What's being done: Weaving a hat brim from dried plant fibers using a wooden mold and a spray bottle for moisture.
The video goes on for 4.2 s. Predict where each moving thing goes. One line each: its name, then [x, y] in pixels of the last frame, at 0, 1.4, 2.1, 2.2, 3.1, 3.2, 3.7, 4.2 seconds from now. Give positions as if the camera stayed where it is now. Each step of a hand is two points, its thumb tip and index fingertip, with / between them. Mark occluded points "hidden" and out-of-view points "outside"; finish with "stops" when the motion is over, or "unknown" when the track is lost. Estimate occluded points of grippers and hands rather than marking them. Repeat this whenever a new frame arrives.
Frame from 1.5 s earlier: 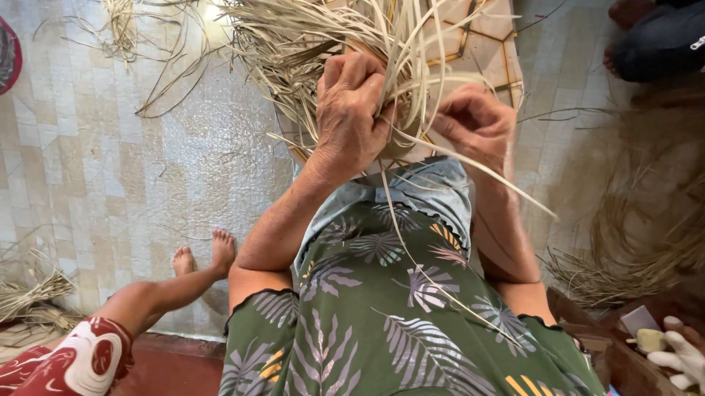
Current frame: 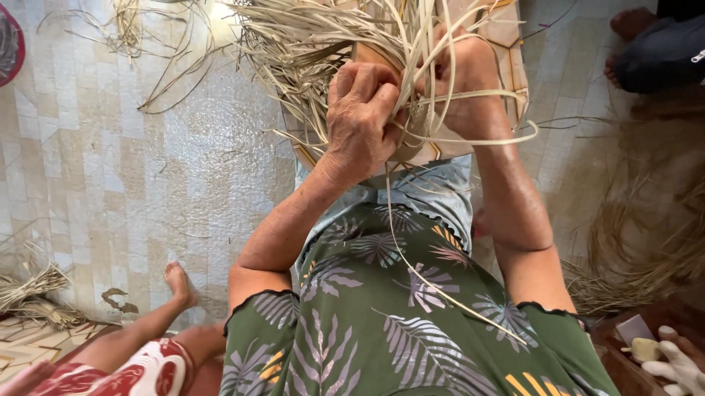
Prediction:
partly woven straw hat on wooden mold: [383, 79] [382, 87] [379, 98] [380, 96] [379, 92] stops
left hand: [407, 105]/[393, 98] [385, 64]/[385, 71] outside outside outside outside outside [429, 149]/[411, 91]
right hand: [416, 71]/[430, 71] [381, 124]/[379, 116] [419, 197]/[430, 193] [422, 189]/[425, 181] [476, 191]/[482, 200] [492, 203]/[497, 211] [516, 197]/[511, 188] [460, 169]/[448, 163]

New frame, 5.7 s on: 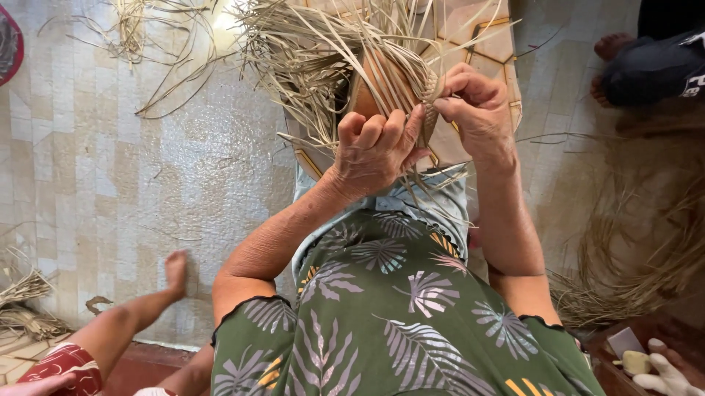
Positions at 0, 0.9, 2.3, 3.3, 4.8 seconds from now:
left hand: [430, 149]/[420, 108] [415, 185]/[409, 169] [362, 125]/[350, 137] [380, 121]/[357, 131] [380, 121]/[364, 87]
right hand: [435, 102]/[441, 98] [416, 161]/[424, 130] [415, 125]/[392, 115] [385, 179]/[392, 142] [385, 136]/[390, 129]

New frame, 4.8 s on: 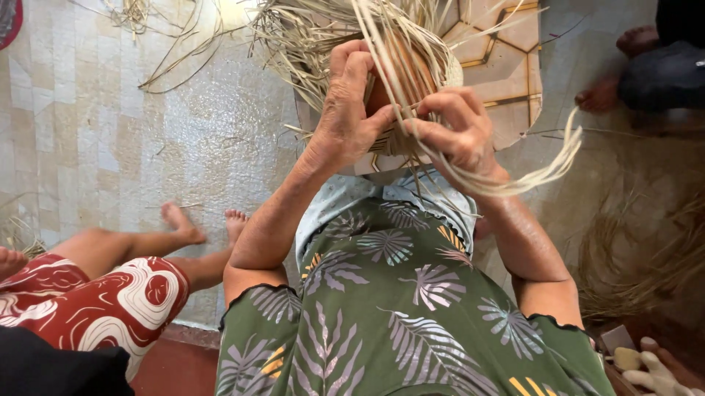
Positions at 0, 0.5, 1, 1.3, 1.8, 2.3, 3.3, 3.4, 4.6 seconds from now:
left hand: [400, 110]/[386, 72] [398, 106]/[387, 76] [410, 107]/[383, 41] [409, 109]/[385, 35] [413, 114]/[416, 29] [416, 106]/[403, 47] [418, 108]/[385, 25] [418, 109]/[398, 26] [443, 103]/[416, 55]
right hand: [404, 126]/[410, 119] [401, 100]/[399, 95] [408, 131]/[407, 117] [403, 100]/[413, 91] [404, 100]/[407, 73] [426, 116]/[420, 112] [436, 90]/[434, 79] [434, 92]/[438, 73] [433, 99]/[444, 98]

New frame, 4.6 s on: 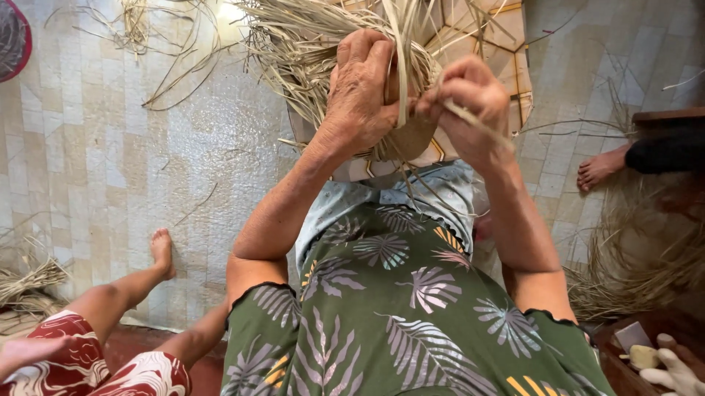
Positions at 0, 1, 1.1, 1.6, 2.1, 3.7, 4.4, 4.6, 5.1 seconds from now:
left hand: [426, 105]/[398, 60] [412, 103]/[397, 57] [415, 103]/[397, 56] [415, 105]/[396, 59] [409, 104]/[412, 70] unknown
right hand: [417, 102]/[427, 100] [424, 88]/[421, 70] [425, 86]/[418, 69] [426, 78]/[423, 75] [415, 130]/[432, 97] [498, 147]/[569, 129] [434, 112]/[431, 104] [434, 105]/[427, 98] [426, 117]/[425, 109]

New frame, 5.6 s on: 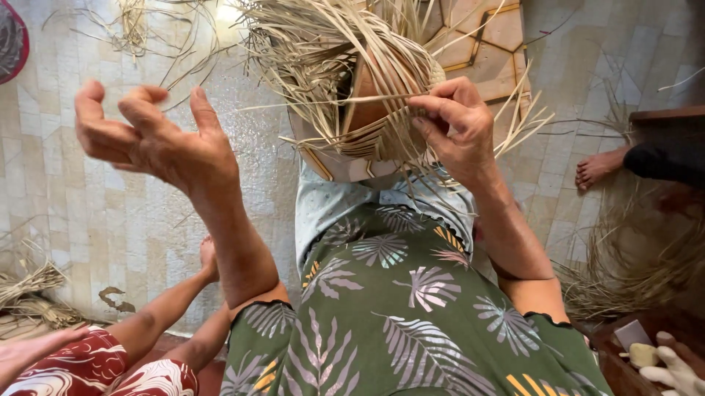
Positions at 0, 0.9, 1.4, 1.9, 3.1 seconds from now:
left hand: [204, 82]/[182, 107] [383, 111]/[358, 120] [364, 120]/[353, 132] [386, 113]/[363, 124] [380, 112]/[353, 75]
right hand: [414, 118]/[413, 98] [416, 119]/[446, 76] [414, 116]/[401, 107] [420, 116]/[400, 107] [450, 153]/[486, 65]

